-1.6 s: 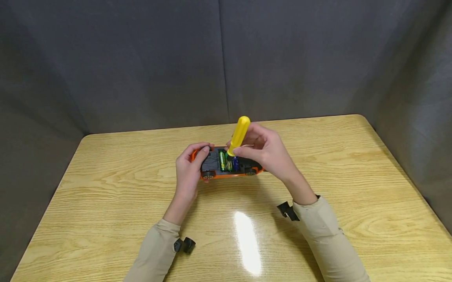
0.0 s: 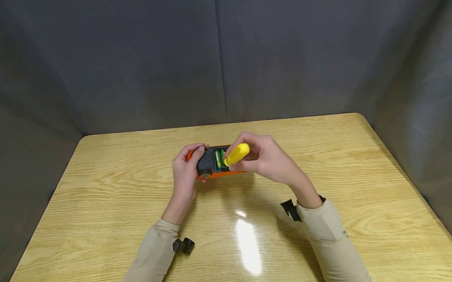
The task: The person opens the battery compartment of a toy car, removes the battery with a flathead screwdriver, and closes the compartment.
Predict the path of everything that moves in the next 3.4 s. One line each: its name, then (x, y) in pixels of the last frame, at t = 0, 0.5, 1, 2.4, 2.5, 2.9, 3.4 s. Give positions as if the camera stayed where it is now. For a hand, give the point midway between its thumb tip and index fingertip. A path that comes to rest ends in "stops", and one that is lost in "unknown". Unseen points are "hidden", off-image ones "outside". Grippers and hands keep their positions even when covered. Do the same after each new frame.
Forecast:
orange toy car: (224, 161) (225, 161) (226, 162) (231, 165) (231, 165) (232, 167) (235, 169)
yellow-handled flathead screwdriver: (234, 157) (238, 145) (237, 144) (241, 135) (242, 134) (244, 132) (251, 127)
left hand: (207, 146) (208, 146) (210, 146) (214, 148) (215, 148) (216, 149) (218, 150)
right hand: (231, 162) (233, 153) (233, 149) (237, 139) (237, 138) (240, 135) (248, 128)

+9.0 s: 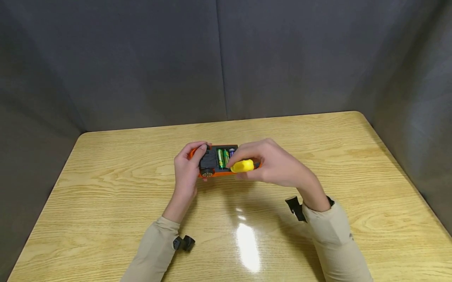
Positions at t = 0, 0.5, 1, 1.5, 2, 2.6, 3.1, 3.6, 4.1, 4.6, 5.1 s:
yellow-handled flathead screwdriver: (241, 166) (233, 182) (257, 126) (292, 115) (298, 124) (296, 135) (297, 142) (299, 150) (302, 154) stops
right hand: (233, 172) (228, 180) (249, 127) (285, 110) (292, 118) (292, 127) (293, 135) (295, 144) (298, 146) (298, 148) (300, 150)

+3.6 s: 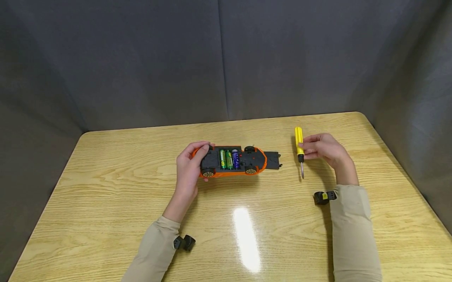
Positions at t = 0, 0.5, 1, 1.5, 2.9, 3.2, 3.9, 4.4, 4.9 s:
right hand: (295, 144) (299, 147) (299, 148) (301, 151) (255, 141) (241, 152) (230, 160) stops

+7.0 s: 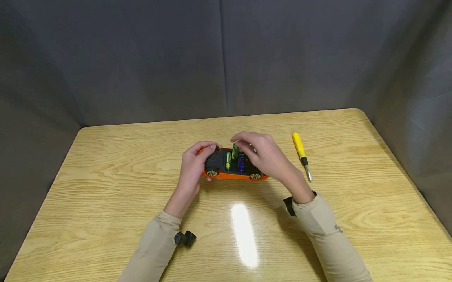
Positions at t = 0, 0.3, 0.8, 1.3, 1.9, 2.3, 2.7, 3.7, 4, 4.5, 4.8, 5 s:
orange toy car: (234, 163) (234, 163) (235, 164) (235, 163) (230, 159) (228, 158) stops
green AA battery: (235, 151) (237, 150) (240, 148) (242, 146) (256, 133) (259, 133) (261, 136) (265, 145) (265, 149) (269, 151) (268, 152) (265, 153)
black battery compartment cover: (274, 153) (274, 153) (274, 153) (274, 153) (274, 153) (274, 153) (274, 153) (274, 153) (274, 153) (274, 162) stops
left hand: (218, 146) (218, 146) (220, 146) (218, 145) (213, 143) (211, 142) stops
right hand: (234, 144) (238, 142) (237, 142) (239, 139) (255, 125) (258, 126) (259, 128) (258, 140) (259, 144) (263, 146) (262, 147) (259, 149)

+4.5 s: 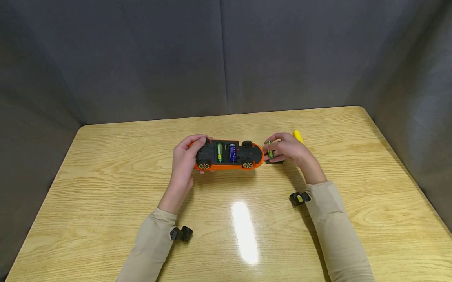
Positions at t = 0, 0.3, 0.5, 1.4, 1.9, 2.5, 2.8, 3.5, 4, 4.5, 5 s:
green AA battery: (270, 150) (268, 150) (266, 151) (269, 153) (268, 153) (267, 155) (266, 156) stops

